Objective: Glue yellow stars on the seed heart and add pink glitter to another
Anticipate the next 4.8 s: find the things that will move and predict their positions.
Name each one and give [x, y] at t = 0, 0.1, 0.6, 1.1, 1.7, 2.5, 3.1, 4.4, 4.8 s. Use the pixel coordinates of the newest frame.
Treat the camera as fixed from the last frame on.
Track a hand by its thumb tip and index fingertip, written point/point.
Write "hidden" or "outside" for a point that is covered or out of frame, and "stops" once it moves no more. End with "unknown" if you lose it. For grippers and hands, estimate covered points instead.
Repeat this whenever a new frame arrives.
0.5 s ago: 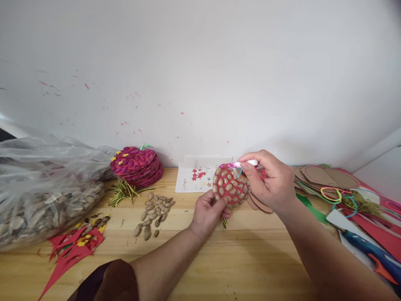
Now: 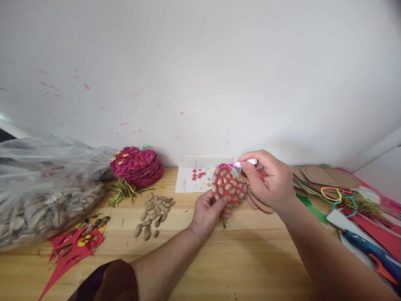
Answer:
right hand: [244, 163]/[240, 163] [243, 163]/[240, 164] [241, 164]/[238, 165] [241, 164]/[237, 165] [238, 166]/[233, 167] [243, 162]/[240, 163] [243, 160]/[240, 162] [244, 159]/[241, 160] [245, 158]/[242, 160]

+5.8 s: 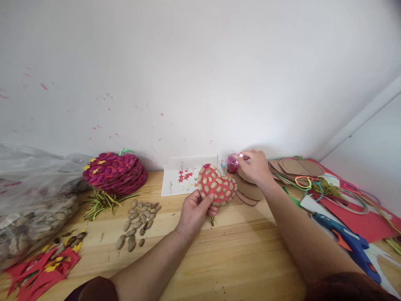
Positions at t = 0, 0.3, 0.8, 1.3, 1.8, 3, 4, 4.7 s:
seed-covered red heart ornament: [217, 186] [217, 186] [218, 186] [218, 186] [221, 189] [228, 196] stops
white paintbrush with pink stains: [239, 157] [237, 159] [240, 156] [240, 155] [258, 163] [258, 179] stops
left hand: [218, 193]/[212, 197] [217, 193]/[210, 199] [217, 192]/[210, 199] [217, 193]/[210, 199] [221, 196]/[215, 201] [228, 204]/[221, 208] stops
right hand: [236, 155]/[237, 160] [234, 156]/[236, 160] [239, 151]/[238, 154] [239, 151]/[238, 155] [269, 157]/[259, 160] [261, 179]/[257, 176] [262, 179]/[258, 177] [265, 177]/[260, 176]

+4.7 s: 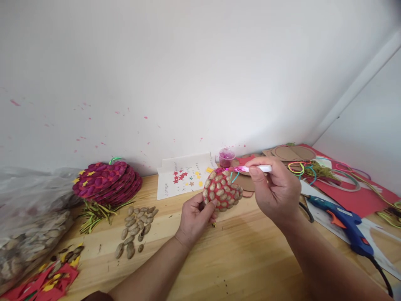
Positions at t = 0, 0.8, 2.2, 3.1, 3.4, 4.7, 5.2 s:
white paintbrush with pink stains: [248, 169] [248, 168] [232, 174] [229, 176] stops
left hand: [221, 199]/[216, 203] [221, 199]/[216, 204] [217, 197]/[214, 206] [216, 198]/[212, 207] [214, 195]/[210, 208] [211, 192]/[205, 205] [211, 192]/[205, 204]
right hand: [252, 168]/[247, 167] [253, 167]/[249, 167] [235, 176]/[230, 175] [231, 177]/[228, 177] stops

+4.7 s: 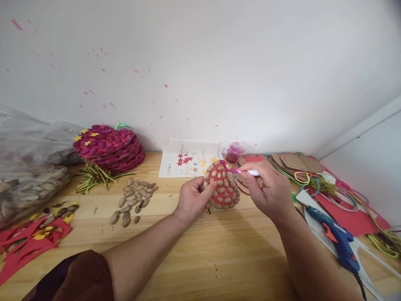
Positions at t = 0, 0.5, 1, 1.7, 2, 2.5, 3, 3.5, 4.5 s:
white paintbrush with pink stains: [243, 171] [243, 172] [246, 170] [253, 167] [252, 167] [252, 166] [252, 169] [254, 168] [257, 168]
right hand: [245, 172]/[241, 171] [244, 172]/[241, 172] [248, 170]/[245, 170] [256, 165]/[252, 164] [256, 166]/[252, 166] [259, 164]/[254, 165] [254, 167]/[250, 168] [258, 165]/[254, 166] [260, 166]/[255, 167]

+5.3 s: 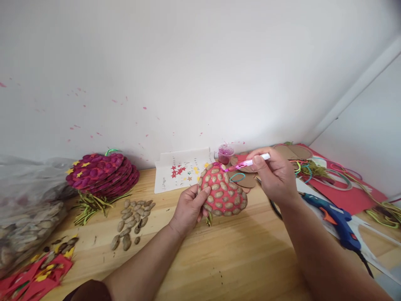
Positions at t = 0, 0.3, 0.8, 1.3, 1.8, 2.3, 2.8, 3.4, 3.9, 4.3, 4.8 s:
seed-covered red heart ornament: [222, 191] [224, 192] [224, 195] [223, 199] [220, 202] [220, 206] stops
left hand: [213, 187]/[206, 198] [212, 187]/[205, 198] [211, 187]/[206, 199] [211, 190]/[208, 198] [212, 192]/[213, 192] [212, 196]/[214, 193] [211, 197]/[215, 195] [212, 200]/[216, 198] [213, 201]/[217, 195] stops
right hand: [255, 155]/[249, 161] [259, 152]/[252, 159] [263, 149]/[256, 158] [264, 149]/[257, 159] [262, 150]/[255, 161] [261, 150]/[255, 161] [266, 151]/[256, 159] [265, 150]/[255, 158] [264, 150]/[256, 161] stops

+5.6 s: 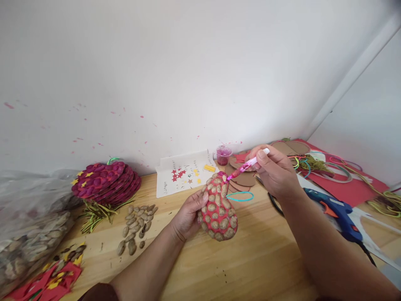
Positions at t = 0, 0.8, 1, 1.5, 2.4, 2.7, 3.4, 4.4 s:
left hand: [211, 197]/[216, 193] [211, 197]/[216, 190] [211, 196]/[216, 190] [211, 196]/[215, 190] [210, 194]/[212, 188] stops
right hand: [258, 151]/[253, 162] [258, 151]/[253, 161] [257, 152]/[252, 163] [255, 152]/[252, 164] [254, 152]/[249, 162] [251, 154]/[248, 164] [248, 155]/[247, 164] [247, 162]/[243, 165]

